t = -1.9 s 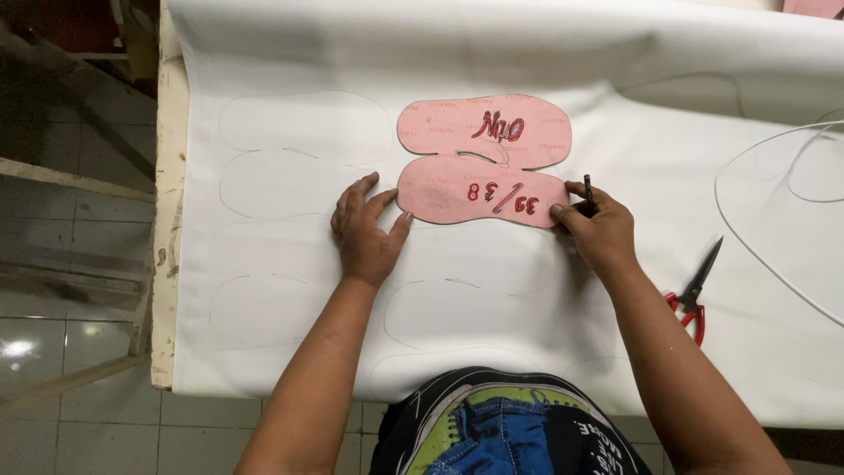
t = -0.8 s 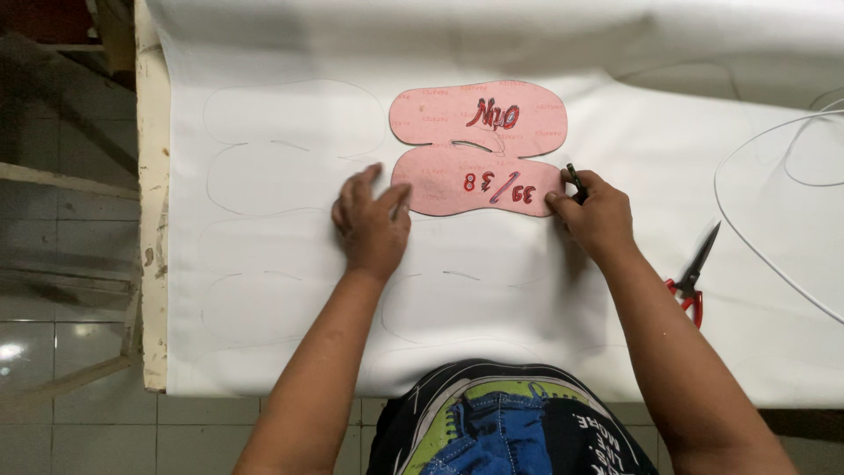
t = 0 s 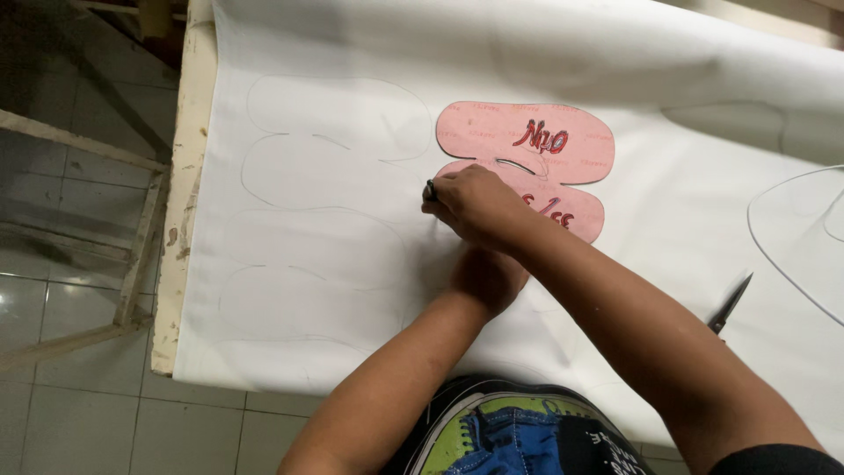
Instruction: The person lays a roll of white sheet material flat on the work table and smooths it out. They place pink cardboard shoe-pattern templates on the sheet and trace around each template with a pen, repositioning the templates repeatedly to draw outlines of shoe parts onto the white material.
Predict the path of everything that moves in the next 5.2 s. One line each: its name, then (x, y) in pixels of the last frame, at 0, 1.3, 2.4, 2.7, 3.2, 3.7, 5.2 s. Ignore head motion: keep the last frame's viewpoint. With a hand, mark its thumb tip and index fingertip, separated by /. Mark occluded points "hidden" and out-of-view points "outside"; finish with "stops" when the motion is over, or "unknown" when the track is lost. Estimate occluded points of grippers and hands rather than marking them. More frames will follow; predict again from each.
pink double-sole cardboard template: (522, 169) (522, 169) (522, 169) (522, 169) (522, 169) (522, 169) (663, 302)
dark pen: (431, 191) (642, 133) (494, 245) (537, 245) (535, 161) (524, 169) (741, 336)
left hand: (533, 250)/(539, 218) (525, 270)/(546, 198) (537, 171)/(519, 211) (522, 213)/(520, 210) (510, 240)/(524, 211) (505, 239)/(517, 205) (582, 338)/(568, 297)
right hand: (427, 210)/(439, 205) (627, 132)/(632, 129) (478, 245)/(478, 233) (523, 241)/(522, 239) (527, 159)/(522, 155) (513, 170)/(512, 163) (730, 346)/(721, 334)

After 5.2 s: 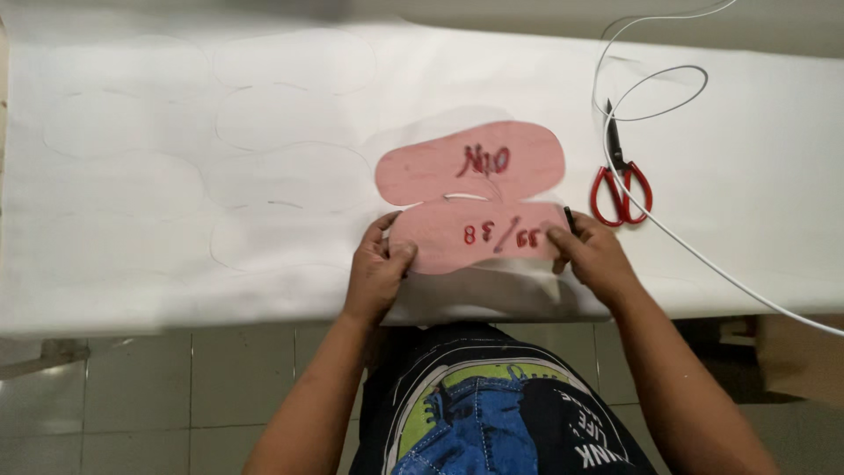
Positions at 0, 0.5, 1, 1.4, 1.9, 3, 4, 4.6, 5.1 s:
pink double-sole cardboard template: (475, 197) (488, 198) (357, 171) (473, 210) (465, 203) stops
dark pen: (571, 222) (606, 232) (474, 243) (579, 234) (557, 233) (559, 232) (554, 228) (449, 240) (390, 253)
left hand: (409, 245)/(396, 214) (367, 256)/(349, 215) (380, 229)/(395, 230) (396, 281)/(387, 262) (392, 265)/(380, 239) (387, 266)/(371, 245) (387, 271)/(387, 246) (489, 287)/(488, 259) (496, 285)/(492, 243)
right hand: (559, 231)/(560, 227) (571, 243)/(571, 223) (465, 260)/(461, 250) (544, 244)/(549, 235) (533, 246)/(545, 235) (533, 249)/(546, 239) (533, 246)/(541, 239) (441, 252)/(441, 244) (389, 264)/(392, 260)

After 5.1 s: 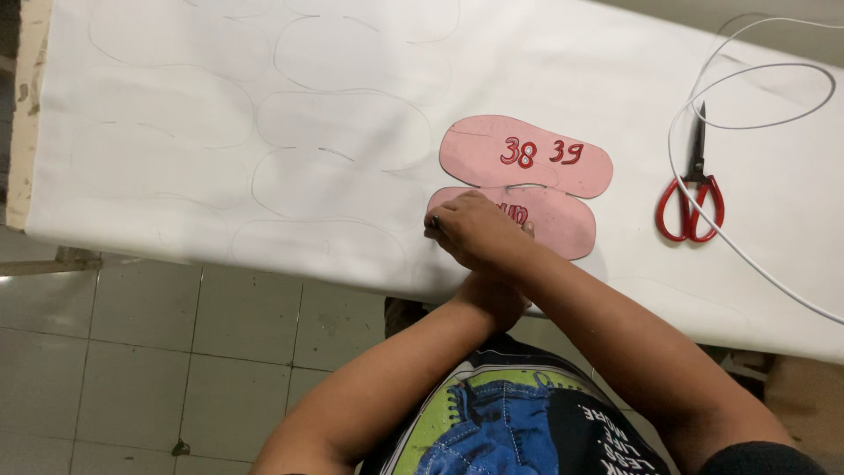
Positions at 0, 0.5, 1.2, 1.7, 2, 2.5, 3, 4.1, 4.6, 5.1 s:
pink double-sole cardboard template: (520, 187) (520, 187) (520, 187) (520, 187) (520, 187) (520, 187) (520, 187) (520, 187) (514, 185) (526, 155)
dark pen: (434, 223) (504, 177) (566, 120) (612, 196) (616, 220) (530, 249) (577, 210) (608, 201) (595, 230) (632, 192)
left hand: (534, 275)/(539, 232) (524, 294)/(535, 245) (517, 283)/(529, 244) (515, 286)/(531, 244) (520, 275)/(529, 248) (520, 197)/(526, 218) (507, 241)/(521, 224) (507, 240)/(521, 218) (502, 236)/(508, 197) (492, 203)/(481, 161)
right hand: (431, 233)/(434, 230) (490, 184)/(492, 182) (556, 121)/(558, 119) (593, 192)/(600, 190) (604, 219)/(608, 212) (515, 253)/(516, 243) (564, 211)/(560, 207) (606, 217)/(597, 218) (567, 242)/(595, 232) (598, 201)/(591, 207)

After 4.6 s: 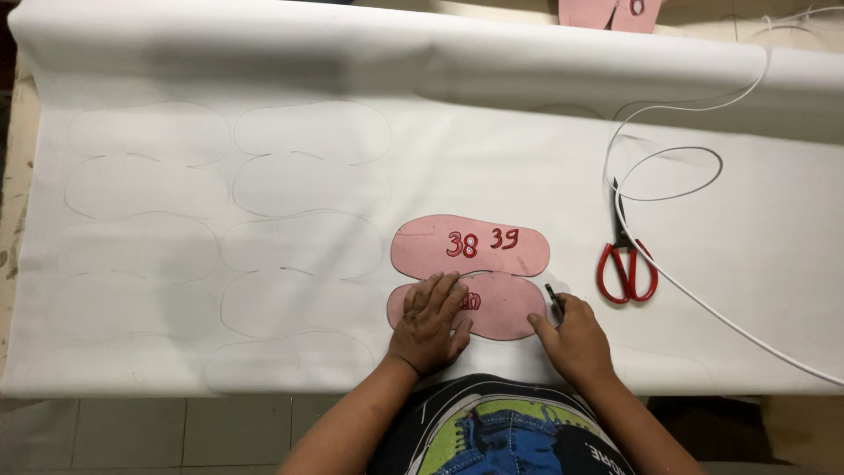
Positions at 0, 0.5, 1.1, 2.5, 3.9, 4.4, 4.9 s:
pink double-sole cardboard template: (468, 276) (473, 249) (475, 163) stops
dark pen: (554, 301) (578, 263) (570, 185) (542, 185) (445, 151) (441, 88) (578, 136)
left hand: (466, 324)/(464, 287) (450, 296)/(433, 261) (404, 217)/(393, 201) (488, 240)/(481, 209) (515, 253)/(497, 209) stops
right hand: (530, 317)/(555, 301) (550, 275)/(546, 280) (538, 203)/(546, 190) (538, 210)/(550, 188) (433, 162)/(444, 167) (428, 98)/(435, 104) (563, 140)/(569, 139)

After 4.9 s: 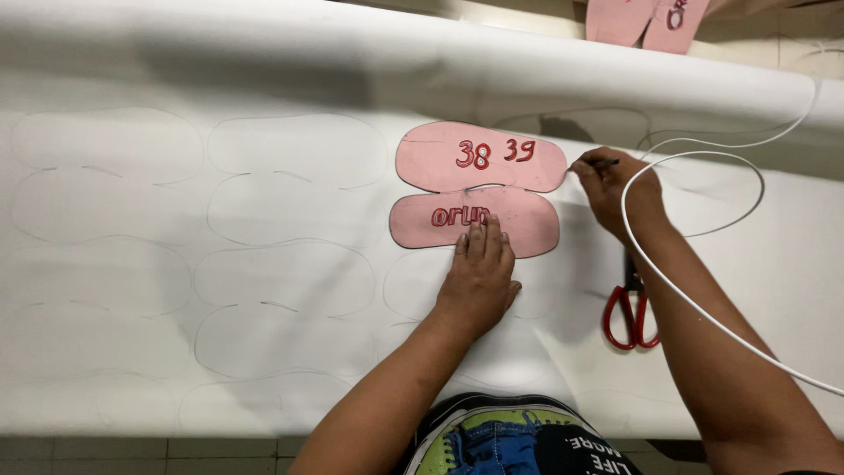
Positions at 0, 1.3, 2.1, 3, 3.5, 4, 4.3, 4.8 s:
pink double-sole cardboard template: (477, 189) (477, 189) (477, 189) (478, 190) (471, 184) (470, 182) (473, 185) (509, 198)
dark pen: (593, 164) (523, 235) (509, 183) (573, 215) (643, 316) (790, 323) (827, 309) outside
red-handled scissors: (633, 285) (633, 285) (633, 285) (633, 285) (653, 303) (806, 314) outside outside
left hand: (515, 290)/(503, 236) (477, 223)/(489, 219) (488, 242)/(491, 230) (481, 247)/(488, 219) (439, 222)/(399, 187) (444, 253)/(402, 197) (458, 264)/(407, 229) (513, 280)/(461, 241)
right hand: (576, 168)/(583, 165) (505, 231)/(502, 230) (496, 179)/(494, 184) (557, 227)/(559, 221) (620, 316)/(653, 300) (763, 315)/(787, 323) (790, 312)/(811, 318) (825, 350)/(842, 351)

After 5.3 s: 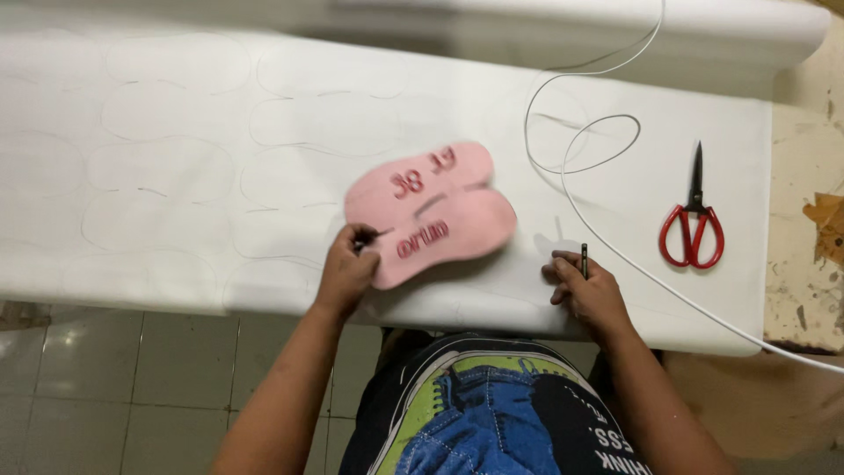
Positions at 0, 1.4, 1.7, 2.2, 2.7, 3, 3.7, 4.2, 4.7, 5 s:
pink double-sole cardboard template: (429, 211) (480, 221) (481, 223) (482, 225) (481, 226) (482, 226) (480, 226) (473, 230) stops
dark pen: (584, 261) (576, 260) (577, 257) (572, 259) (568, 261) (570, 261) (565, 261) (478, 250) (401, 230) (451, 211)
left hand: (373, 252)/(374, 235) (400, 270)/(393, 246) (401, 271)/(396, 247) (402, 274)/(396, 249) (401, 274)/(383, 248) (401, 273)/(382, 252) (399, 281)/(400, 261) (478, 310)/(476, 262) (480, 314)/(483, 276) (475, 320)/(483, 268)
right hand: (557, 261)/(553, 258) (542, 270)/(559, 261) (547, 270)/(563, 267) (545, 275)/(561, 276) (543, 277)/(563, 278) (545, 278)/(564, 279) (541, 277)/(565, 279) (464, 252)/(471, 244) (390, 248)/(399, 245) (439, 222)/(447, 222)

